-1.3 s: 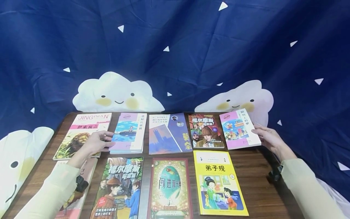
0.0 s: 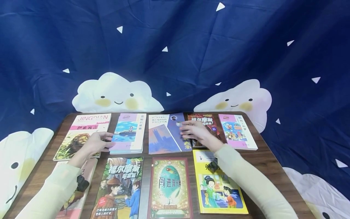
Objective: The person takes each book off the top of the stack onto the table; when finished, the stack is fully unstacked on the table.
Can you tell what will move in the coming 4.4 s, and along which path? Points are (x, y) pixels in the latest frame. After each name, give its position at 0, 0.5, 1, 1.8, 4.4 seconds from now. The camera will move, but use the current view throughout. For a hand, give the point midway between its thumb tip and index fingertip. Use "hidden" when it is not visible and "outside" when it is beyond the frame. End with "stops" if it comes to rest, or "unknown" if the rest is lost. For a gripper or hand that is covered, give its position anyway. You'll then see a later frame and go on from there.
pink and white book with blue whale cover: (129, 132) (129, 132) (132, 131) (145, 126) (260, 176)
right hand: (186, 125) (158, 133) (152, 133) (162, 127) (281, 173)

